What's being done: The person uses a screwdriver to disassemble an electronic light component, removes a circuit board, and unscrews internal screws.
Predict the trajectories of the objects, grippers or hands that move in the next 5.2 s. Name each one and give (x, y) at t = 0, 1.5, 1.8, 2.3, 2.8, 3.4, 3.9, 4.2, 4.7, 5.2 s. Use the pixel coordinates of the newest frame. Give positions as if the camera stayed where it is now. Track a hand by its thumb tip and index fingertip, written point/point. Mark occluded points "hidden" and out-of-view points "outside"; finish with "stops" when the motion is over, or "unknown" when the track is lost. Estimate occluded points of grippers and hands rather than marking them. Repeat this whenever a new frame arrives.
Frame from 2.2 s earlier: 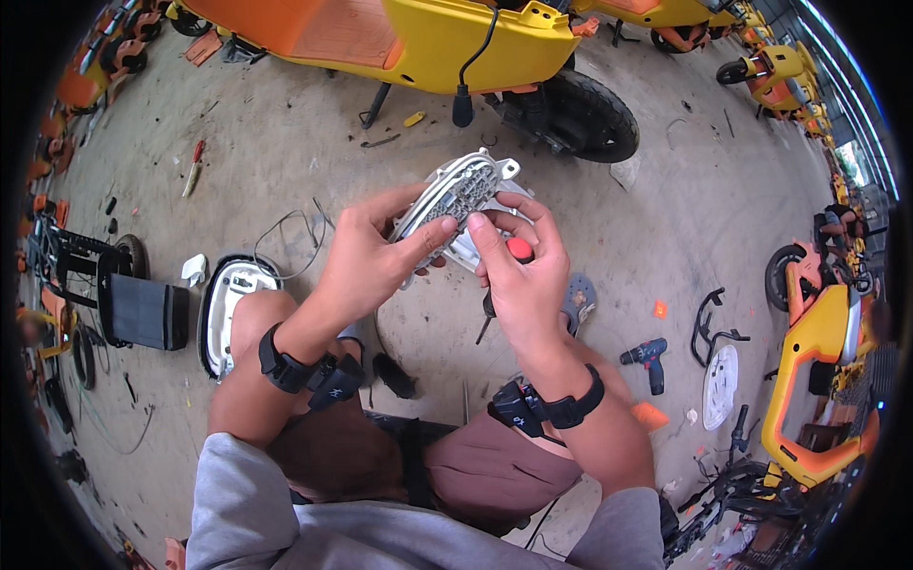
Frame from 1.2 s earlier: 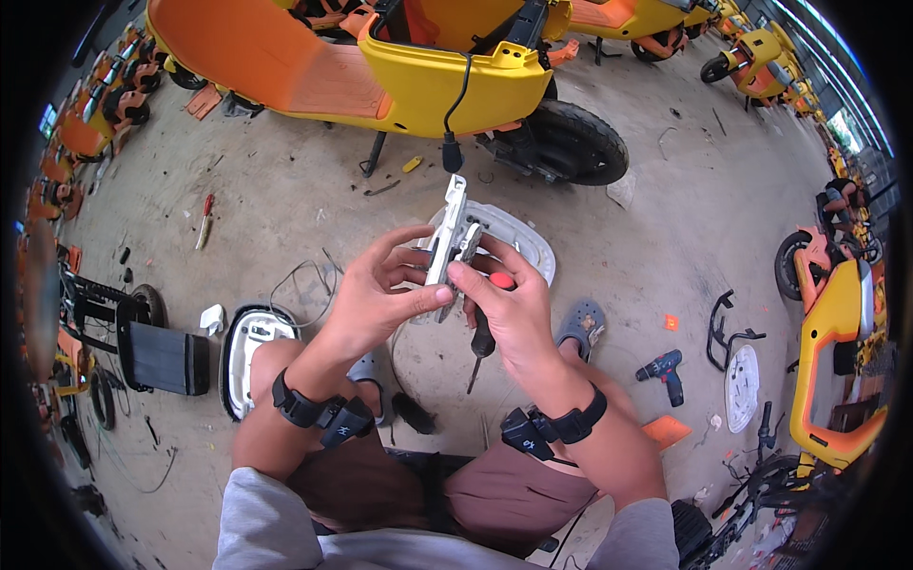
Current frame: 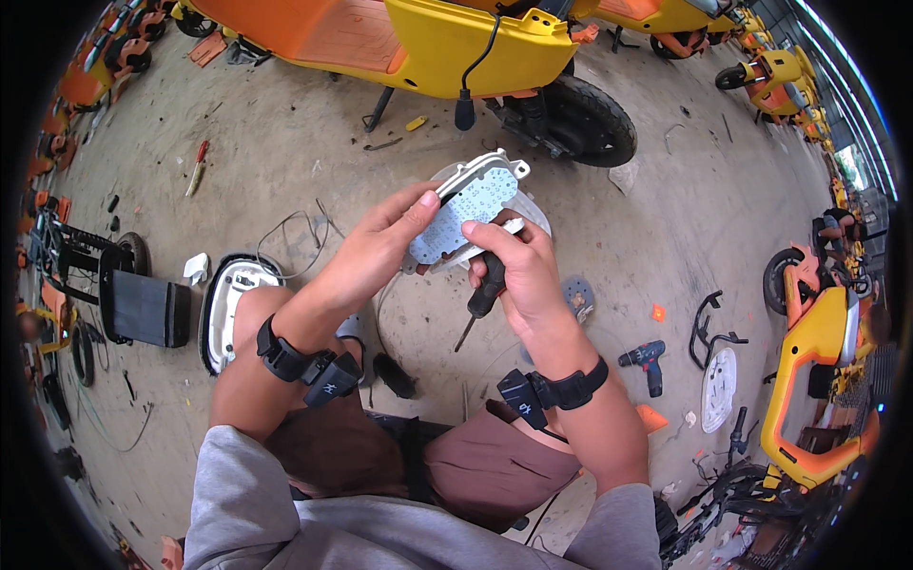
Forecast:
red and black screwdriver: (485, 295) (517, 300) (509, 280) (513, 276) (533, 274) (536, 285) (521, 293) (522, 289) (529, 291) (534, 281)
white oval light housing: (468, 178) (456, 191) (465, 199) (466, 206) (467, 207) (473, 212) (465, 211) (470, 209) (477, 211) (472, 221)
chrome oval reflector: (482, 242) (488, 249) (476, 243) (471, 234) (469, 242) (473, 252) (467, 250) (471, 245) (470, 250) (470, 260)
pale blue oval circuit board: (464, 215) (457, 225) (471, 210) (470, 218) (469, 227) (470, 236) (462, 235) (464, 238) (466, 244) (469, 250)
left hand: (430, 190)/(454, 190) (448, 240)/(444, 214) (462, 253)/(458, 226) (454, 262)/(452, 227) (445, 263)/(454, 227) (440, 265)/(456, 228) (438, 278)/(448, 229) (432, 271)/(436, 235) (439, 272)/(446, 240) (449, 272)/(447, 248)
right hand: (471, 224)/(477, 233) (504, 221)/(493, 224) (476, 226)/(487, 212) (481, 223)/(512, 192) (490, 240)/(501, 214) (494, 245)/(510, 231) (501, 240)/(511, 228) (502, 236)/(515, 221) (503, 242)/(515, 228) (492, 260)/(507, 244)

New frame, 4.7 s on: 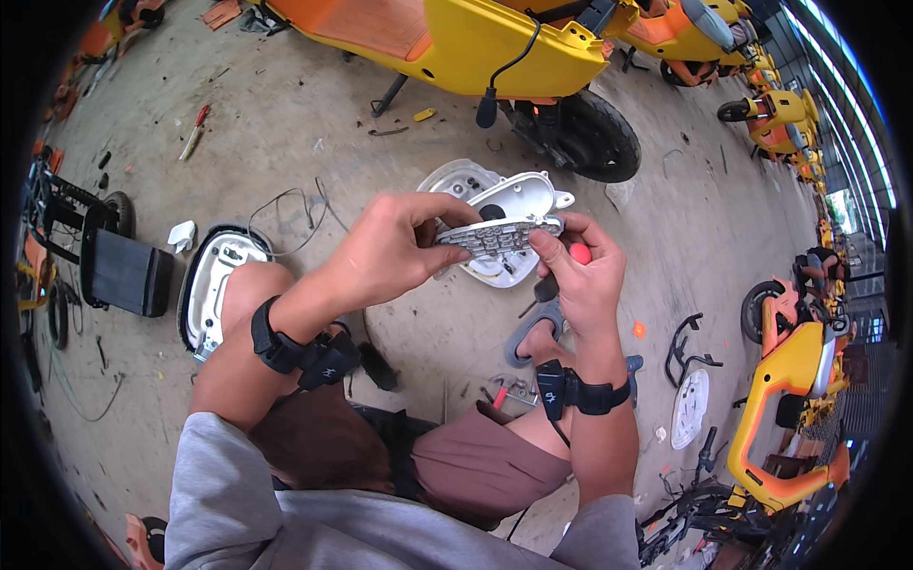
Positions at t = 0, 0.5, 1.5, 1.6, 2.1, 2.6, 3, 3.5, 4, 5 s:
red and black screwdriver: (551, 285) (557, 276) (536, 286) (535, 282) (535, 284) (537, 290) (550, 265) (548, 266) (555, 259) (540, 290)
white oval light housing: (511, 199) (505, 209) (465, 266) (464, 264) (455, 254) (468, 250) (470, 257) (471, 264) (470, 260) (497, 200)
chrome oval reflector: (498, 238) (496, 248) (486, 225) (484, 221) (480, 221) (477, 219) (475, 216) (478, 212) (477, 212) (486, 232)
pale blue oval circuit board: (495, 232) (497, 238) hidden hidden hidden hidden (481, 224) (477, 226) (476, 226) hidden
left hand: (465, 257)/(475, 225) (474, 258)/(476, 233) (475, 218)/(473, 234) (474, 213)/(471, 235) (454, 206)/(459, 226) (449, 206)/(438, 227) (440, 199)/(455, 237) (443, 209)/(445, 250) (445, 208)/(443, 246) (459, 195)/(484, 222)
right hand: (531, 234)/(541, 222) (518, 251)/(532, 237) (521, 216)/(520, 203) (520, 214)/(515, 202) (533, 207)/(511, 205) (546, 216)/(514, 202) (503, 242)/(523, 204) (506, 236)/(519, 216) (508, 234)/(520, 215) (526, 224)/(524, 186)

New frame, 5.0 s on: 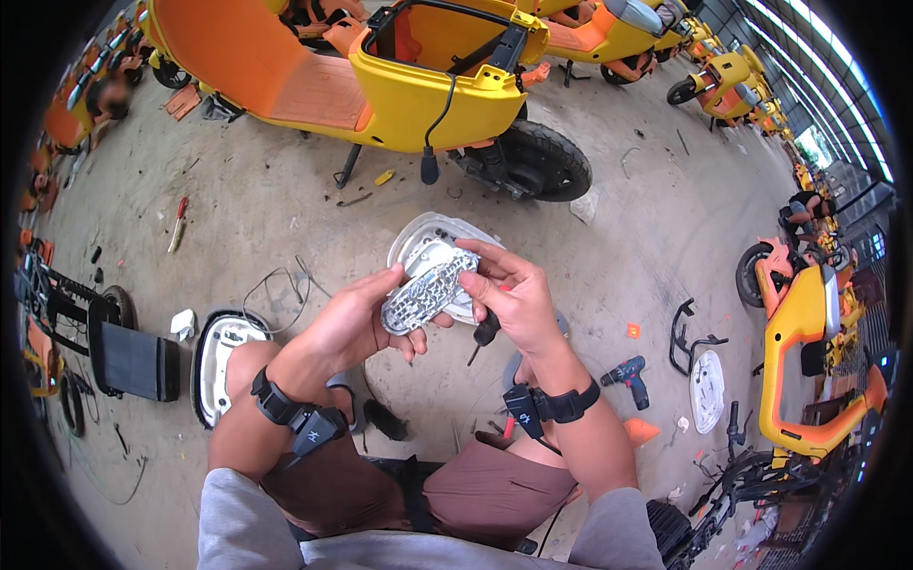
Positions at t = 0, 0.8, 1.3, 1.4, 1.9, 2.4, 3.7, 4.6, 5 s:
red and black screwdriver: (486, 329) (504, 341) (515, 348) (506, 350) (491, 356) (486, 377) (454, 380) (460, 380) (463, 377)
white oval light housing: (432, 264) (435, 248) hidden hidden hidden hidden hidden hidden (405, 303)
chrome oval reflector: (429, 292) (425, 274) (468, 282) (475, 251) (434, 258) (426, 292) (405, 300) (406, 299) (421, 319)
pale blue oval circuit board: hidden hidden (420, 255) (413, 263) (404, 239) (399, 265) hidden hidden hidden
left hand: (399, 267)/(427, 284) (398, 261)/(408, 264) (405, 285)/(405, 272) (407, 284)/(405, 265) (424, 275)/(421, 250) (420, 305)/(417, 281) (409, 316)/(402, 293) (409, 315)/(403, 294) (422, 334)/(422, 316)
right hand: (459, 278)/(454, 245) (443, 256)/(453, 229) (513, 276)/(515, 269) (516, 276)/(514, 265) (471, 292)/(470, 275) (456, 316)/(456, 303) (434, 322)/(434, 320) (432, 323)/(432, 319) (439, 322)/(437, 308)

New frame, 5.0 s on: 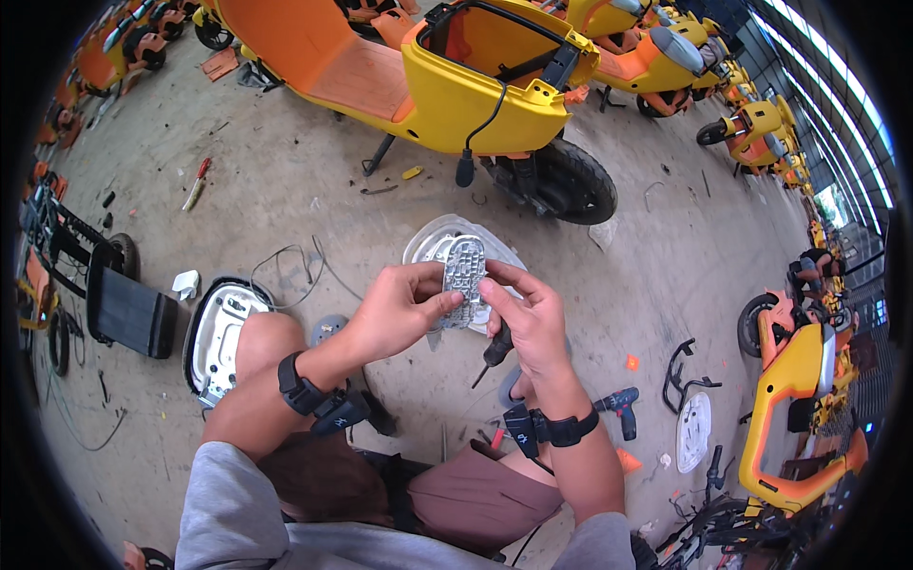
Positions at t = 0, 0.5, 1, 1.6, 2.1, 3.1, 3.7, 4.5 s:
red and black screwdriver: (498, 348) (494, 336) (498, 341) (503, 334) (500, 334) (526, 311) (522, 297) (539, 296)
white oval light housing: (447, 259) (465, 252) (468, 258) (479, 253) (475, 259) (489, 219) (479, 219) (493, 209)
chrome oval reflector: (462, 279) (485, 273) (485, 277) (491, 272) (485, 282) hidden hidden hidden
left hand: (461, 294)/(461, 278) (472, 317)/(470, 270) (456, 306)/(466, 280) (460, 298)/(470, 272) (468, 296)/(471, 281) (464, 252)/(477, 231) (480, 288)/(472, 222) (483, 280)/(485, 217)
right hand: (484, 282)/(480, 271) (501, 269)/(492, 267) (500, 271)/(494, 269) (505, 269)/(500, 267) (496, 279)/(492, 275) (512, 222)/(495, 232) (526, 239)/(511, 208) (532, 241)/(523, 214)

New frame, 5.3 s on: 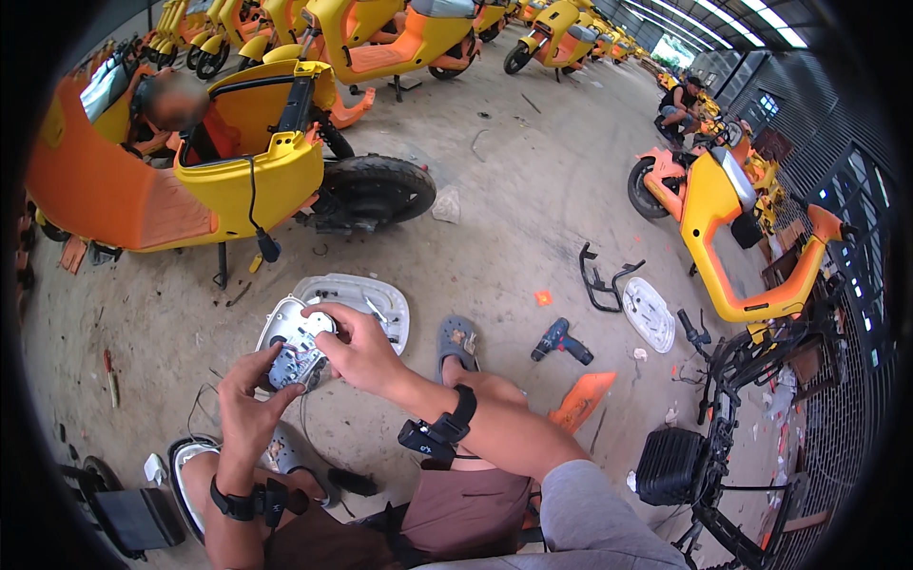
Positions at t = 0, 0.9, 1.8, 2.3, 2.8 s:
white oval light housing: (282, 328) (274, 332) (268, 365) (258, 385) (278, 459)
pale blue oval circuit board: (301, 352) (297, 354) (297, 385) (294, 396) (296, 410)
left hand: (300, 393)/(279, 346) (293, 401)/(275, 356) (258, 382)/(258, 363) (257, 393)/(241, 356) (285, 403)/(284, 384)
right hand: (319, 336)/(305, 317) (293, 346)/(289, 313) (299, 372)/(288, 337) (296, 390)/(272, 345) (295, 412)/(263, 338)

